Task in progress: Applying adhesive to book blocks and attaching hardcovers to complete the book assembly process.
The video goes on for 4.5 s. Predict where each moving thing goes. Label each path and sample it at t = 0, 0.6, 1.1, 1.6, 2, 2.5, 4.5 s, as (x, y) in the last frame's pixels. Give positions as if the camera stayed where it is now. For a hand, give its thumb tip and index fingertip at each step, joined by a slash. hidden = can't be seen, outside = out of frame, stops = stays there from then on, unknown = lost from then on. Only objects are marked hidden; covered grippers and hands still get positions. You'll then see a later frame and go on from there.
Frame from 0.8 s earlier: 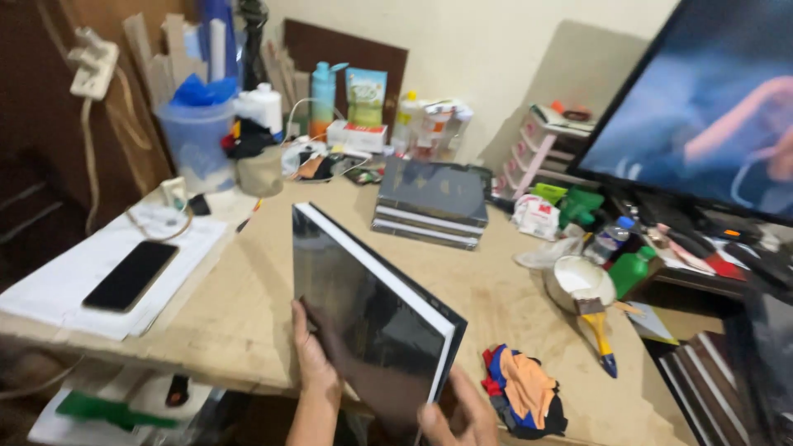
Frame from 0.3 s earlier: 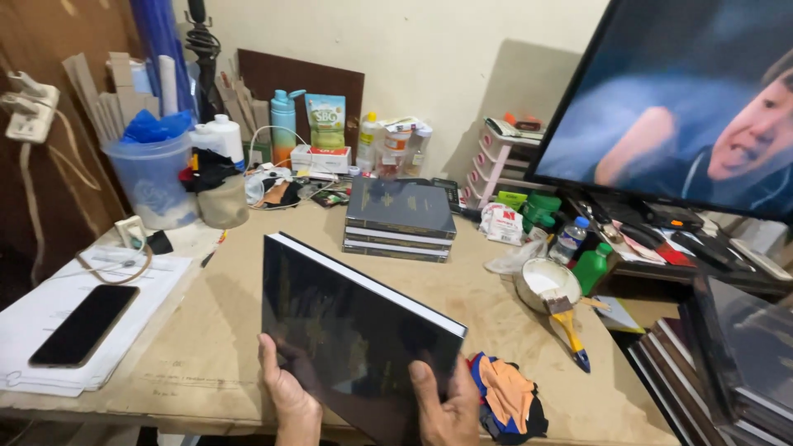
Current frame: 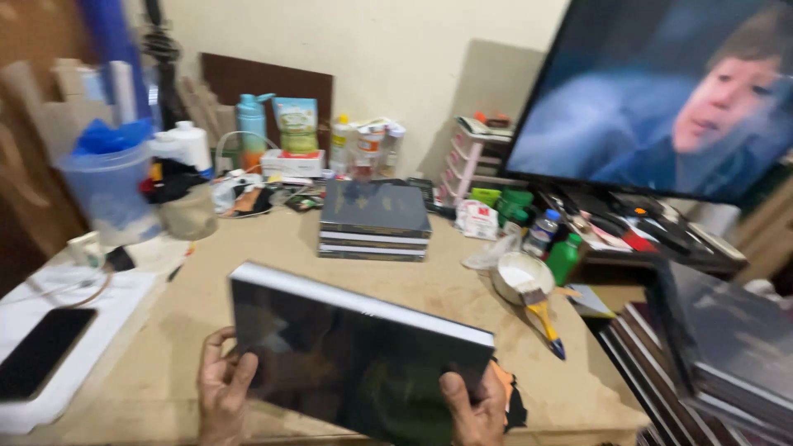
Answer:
dark navy hardcover book with gold lettering: (354, 359) (346, 392) (375, 398) (395, 427) (391, 430) outside (373, 415)
left hand: (249, 355)/(236, 335) (262, 363)/(240, 317) (276, 367)/(234, 319) (314, 368)/(303, 355) (325, 374)/(313, 360) (316, 381)/(306, 367) (273, 391)/(270, 347)
right hand: (455, 373)/(465, 346) (432, 393)/(463, 357) (450, 394)/(495, 341) (499, 365)/(497, 364) (372, 426)/(410, 338) (398, 422)/(419, 338) unknown

